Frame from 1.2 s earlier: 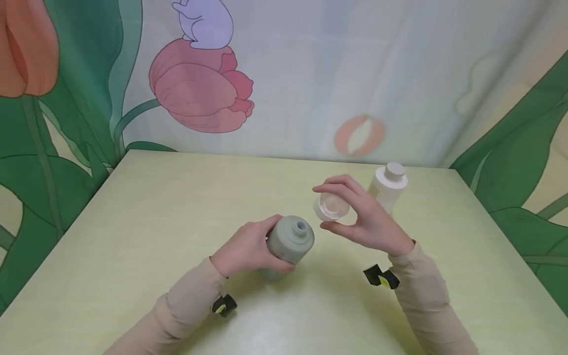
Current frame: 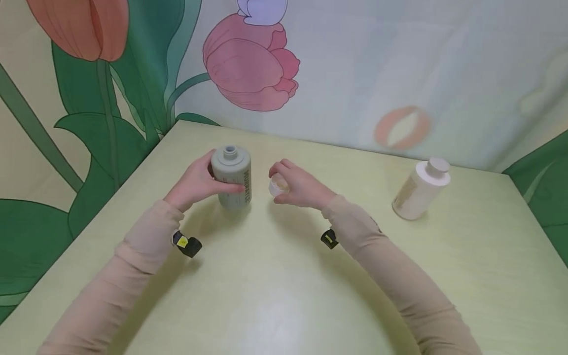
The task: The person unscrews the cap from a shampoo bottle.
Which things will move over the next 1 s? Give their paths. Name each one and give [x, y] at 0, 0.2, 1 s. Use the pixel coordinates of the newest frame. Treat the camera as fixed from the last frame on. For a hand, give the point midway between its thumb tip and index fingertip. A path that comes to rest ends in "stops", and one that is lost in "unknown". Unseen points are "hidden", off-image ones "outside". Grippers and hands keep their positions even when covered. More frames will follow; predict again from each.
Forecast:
white bottle cap: [279, 186] [270, 200] [272, 202]
right hand: [267, 189] [263, 199] [264, 206]

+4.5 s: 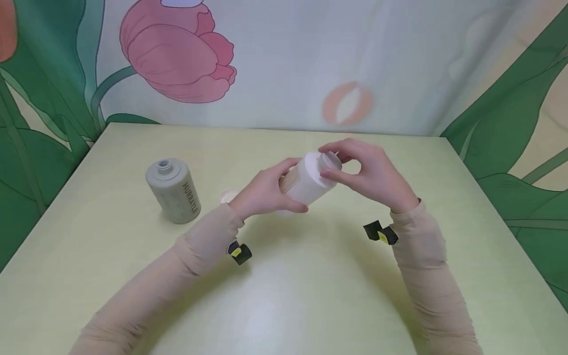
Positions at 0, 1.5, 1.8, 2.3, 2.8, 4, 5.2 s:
white shampoo bottle: [302, 183] [282, 208] stops
silver-beige bottle cap: [328, 165] [306, 192] [305, 189] [307, 190] [306, 190] [308, 192] [309, 195]
left hand: [299, 185] [281, 206] stops
right hand: [311, 166] [293, 192] [297, 187] [297, 190] stops

